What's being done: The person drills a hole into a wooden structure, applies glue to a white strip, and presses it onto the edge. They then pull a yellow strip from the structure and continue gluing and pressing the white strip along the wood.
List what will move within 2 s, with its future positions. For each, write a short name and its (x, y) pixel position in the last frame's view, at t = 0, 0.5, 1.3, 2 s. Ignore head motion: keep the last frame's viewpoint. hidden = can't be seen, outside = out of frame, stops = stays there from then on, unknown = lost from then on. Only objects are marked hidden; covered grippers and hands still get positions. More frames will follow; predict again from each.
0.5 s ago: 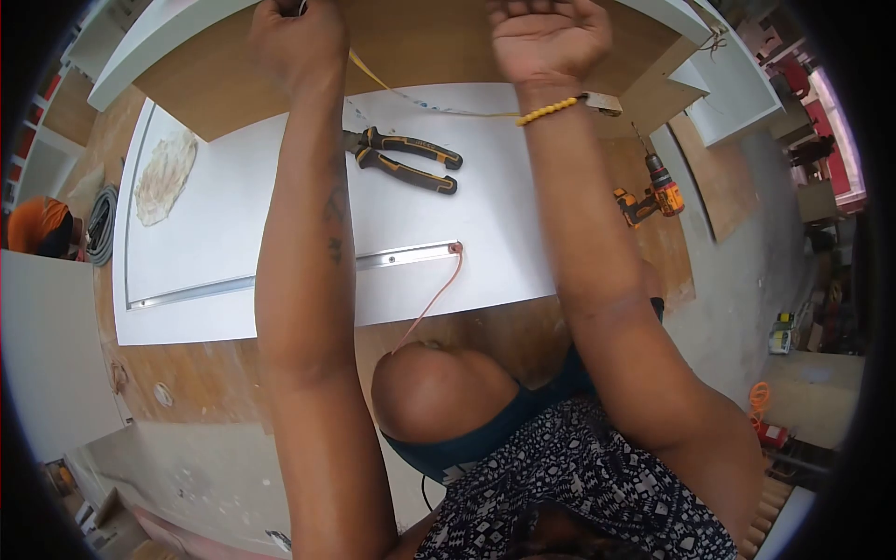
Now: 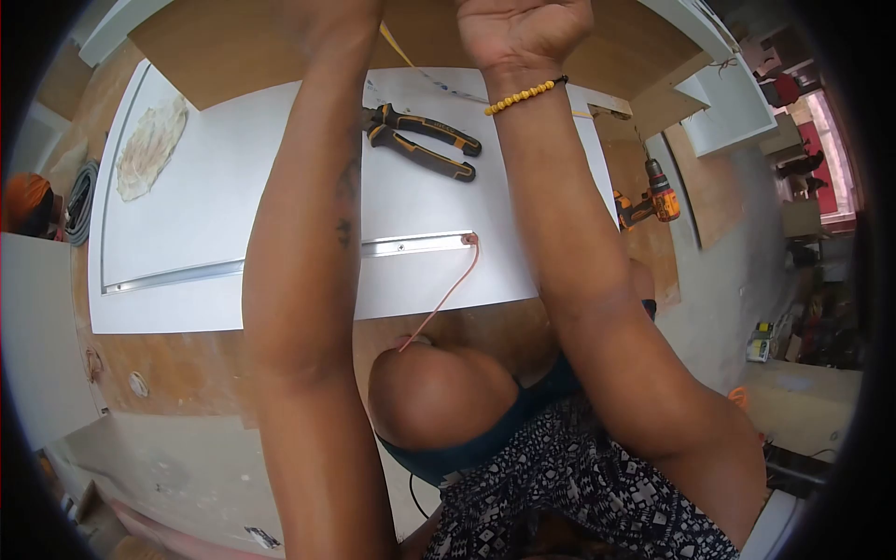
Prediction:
yellow backing strip: (417, 70) (415, 82) (348, 61) hidden

